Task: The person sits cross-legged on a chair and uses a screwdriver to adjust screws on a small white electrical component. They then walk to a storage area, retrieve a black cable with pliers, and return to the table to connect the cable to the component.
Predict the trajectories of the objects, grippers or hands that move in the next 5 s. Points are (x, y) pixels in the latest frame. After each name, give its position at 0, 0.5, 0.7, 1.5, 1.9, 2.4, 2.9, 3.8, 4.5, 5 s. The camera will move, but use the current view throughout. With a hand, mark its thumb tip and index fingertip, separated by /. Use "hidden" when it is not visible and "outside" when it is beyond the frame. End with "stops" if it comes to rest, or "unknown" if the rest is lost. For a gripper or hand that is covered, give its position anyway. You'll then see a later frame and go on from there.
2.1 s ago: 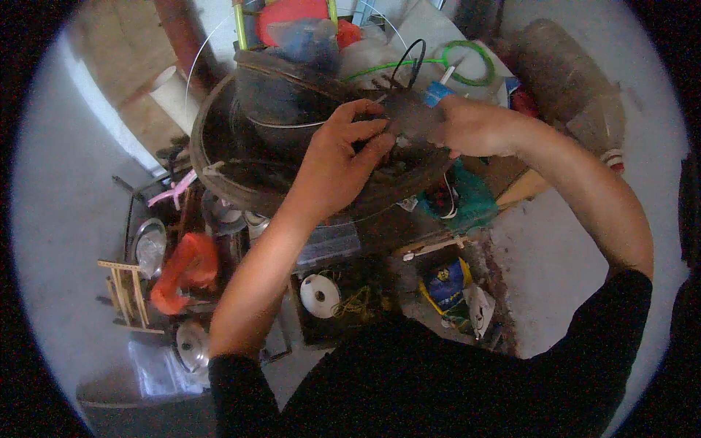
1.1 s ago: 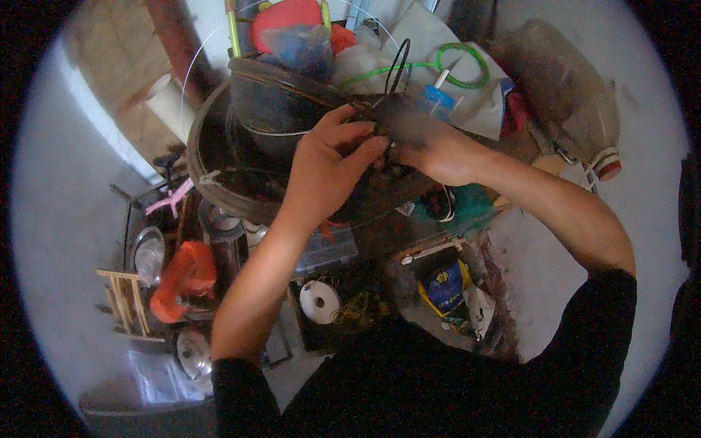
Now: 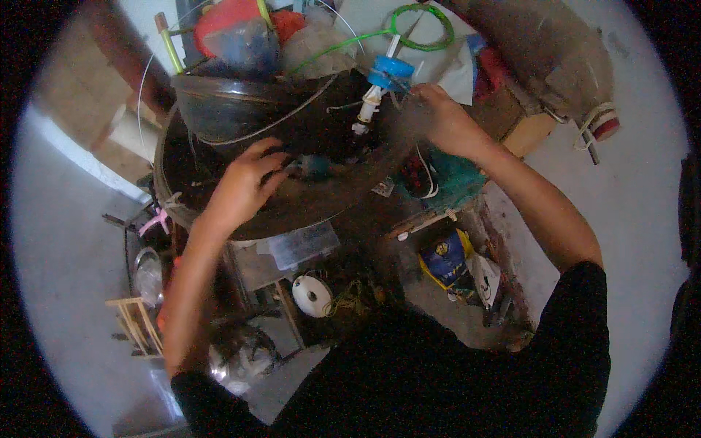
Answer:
black cable: hidden hidden hidden (465, 370) (491, 411) (491, 393) (490, 387) outside outside outside
green-handled wire stripper pliers: hidden hidden hidden (519, 383) outside (497, 413) (496, 407) outside outside outside
left hand: (279, 174)/(283, 154) (317, 168)/(321, 148) (378, 157)/(378, 139) (428, 356)/(427, 349) (345, 323)/(354, 322) (339, 320)/(345, 317) (345, 323)/(348, 317) (504, 406)/(494, 413) outside outside
right hand: (414, 122)/(411, 100) (420, 134)/(414, 117) (427, 135)/(419, 113) (512, 382)/(517, 377) outside (487, 415)/(487, 413) (484, 408)/(486, 405) outside outside outside

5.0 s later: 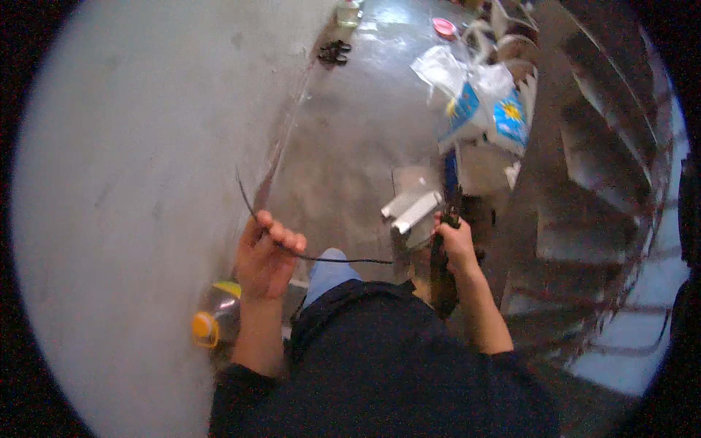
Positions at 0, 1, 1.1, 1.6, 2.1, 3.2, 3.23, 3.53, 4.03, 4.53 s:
black cable: (312, 258) outside outside outside outside outside outside outside (537, 0) (554, 14)
green-handled wire stripper pliers: (451, 216) (413, 13) (414, 8) outside outside outside outside outside (534, 6) (553, 21)
left hand: (266, 230)/(266, 213) outside outside outside outside outside outside outside outside (561, 14)/(562, 15)
right hand: (439, 226)/(437, 217) (407, 11)/(409, 17) (408, 5)/(411, 11) outside outside outside outside outside (532, 4)/(532, 5) (552, 19)/(552, 21)

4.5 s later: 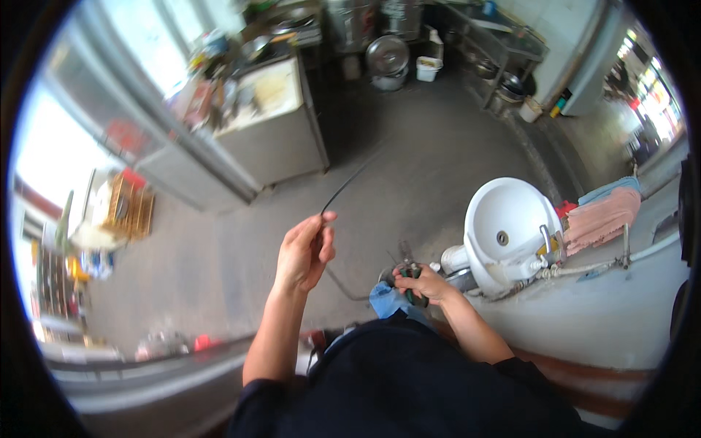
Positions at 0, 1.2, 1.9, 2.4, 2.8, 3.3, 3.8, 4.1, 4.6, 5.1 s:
black cable: (330, 270) (514, 68) (586, 84) (614, 96) (634, 101) (648, 110) (645, 107) (642, 100) stops
green-handled wire stripper pliers: (412, 274) (553, 101) (608, 102) (642, 121) (653, 119) (655, 113) (653, 112) (649, 103) (655, 109) (654, 104)
left hand: (316, 216)/(332, 215) (532, 94)/(530, 99) (598, 103)/(597, 107) (630, 114)/(628, 116) (642, 114)/(641, 116) (646, 111)/(646, 113) (642, 109)/(642, 110) (637, 101)/(637, 102) (642, 102)/(642, 103) (642, 97)/(641, 98)
right hand: (398, 280)/(396, 275) (544, 94)/(545, 96) (605, 101)/(608, 101) (639, 119)/(640, 120) (650, 118)/(650, 117) (652, 112)/(653, 111) (651, 110)/(652, 110) (647, 102)/(649, 100) (653, 108)/(654, 108) (652, 102)/(653, 102)

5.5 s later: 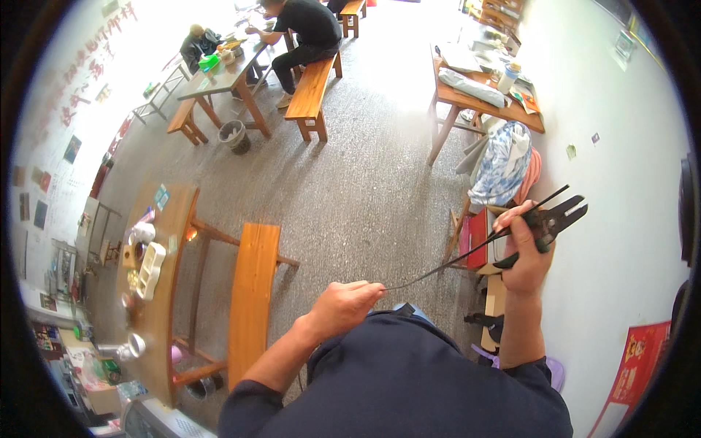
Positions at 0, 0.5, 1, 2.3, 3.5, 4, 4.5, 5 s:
black cable: (405, 285) (414, 107) (397, 41) outside (485, 8) (494, 27) (501, 42) (505, 59)
green-handled wire stripper pliers: (542, 227) (476, 54) (428, 9) outside (489, 8) (504, 23) (519, 55) (520, 59)
left hand: (380, 297)/(383, 289) (401, 114)/(402, 105) (391, 42)/(393, 38) outside/(421, 1) (482, 8)/(483, 11) (498, 20)/(498, 22) (501, 42)/(502, 44) (500, 57)/(501, 59)
right hand: (513, 220)/(518, 209) (467, 57)/(467, 54) (425, 11)/(422, 12) outside (485, 6)/(485, 7) (500, 20)/(500, 22) (517, 53)/(519, 55) (520, 59)/(522, 58)

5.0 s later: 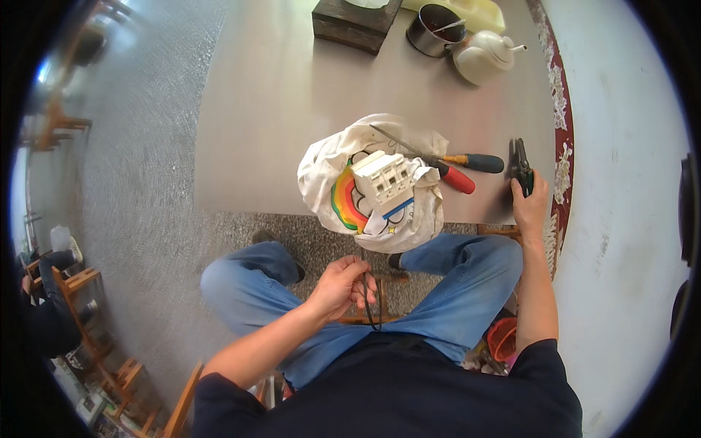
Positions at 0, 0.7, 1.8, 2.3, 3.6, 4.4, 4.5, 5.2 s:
black cable: (369, 310) (382, 342) (191, 286) (201, 282) (200, 256) (246, 238) (241, 245) (323, 285)
green-handled wire stripper pliers: (522, 172) (522, 193) stops
white circuit breaker with blue switches: (384, 183) (384, 183) (370, 198) (357, 200) (372, 178) (375, 185) (380, 187) (363, 188)
left hand: (364, 262)/(368, 265) (362, 306)/(372, 284) (261, 194)/(307, 187) (315, 193)/(322, 173) (315, 179)/(327, 172) (346, 182)/(349, 181) (348, 185)/(350, 187) (350, 212)/(334, 164)
right hand: (516, 181)/(532, 168) (479, 187)/(492, 154) (369, 202)/(390, 170) (354, 213)/(379, 176) (390, 183)/(400, 143) (377, 196)/(375, 145) (380, 196)/(373, 146) (442, 167)/(435, 138)

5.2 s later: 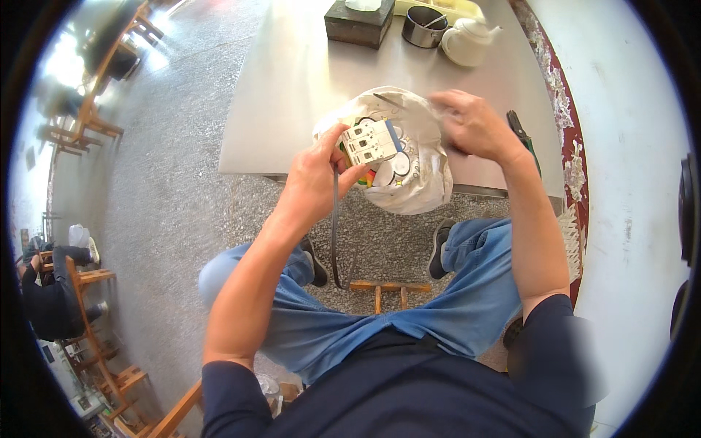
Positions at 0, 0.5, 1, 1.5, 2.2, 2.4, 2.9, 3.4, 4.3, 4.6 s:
black cable: (334, 246) (333, 252) (304, 267) (299, 269) (311, 267) (312, 266) (346, 262) (383, 257) (386, 257) (390, 259)
white circuit breaker with blue switches: (370, 142) (372, 142) (348, 147) (341, 153) (347, 155) (347, 154) (369, 147) stops
red-handled screwdriver: (460, 139) (460, 139) (490, 111) (473, 142) (462, 156) (465, 157) (485, 124) (485, 126) stops
left hand: (360, 168)/(345, 126) (360, 167)/(345, 127) (335, 178)/(320, 138) (327, 182)/(319, 142) (327, 182)/(323, 136) (330, 181)/(324, 137) (358, 173)/(348, 130) (367, 167)/(352, 127) (367, 166)/(354, 135) (368, 166)/(353, 136)
right hand: (442, 129)/(432, 104) (467, 147)/(469, 132) (498, 127)/(495, 110) (488, 150)/(483, 118) (476, 173)/(472, 132) (478, 168)/(474, 131) (494, 113)/(487, 108) (496, 107)/(483, 96) stops

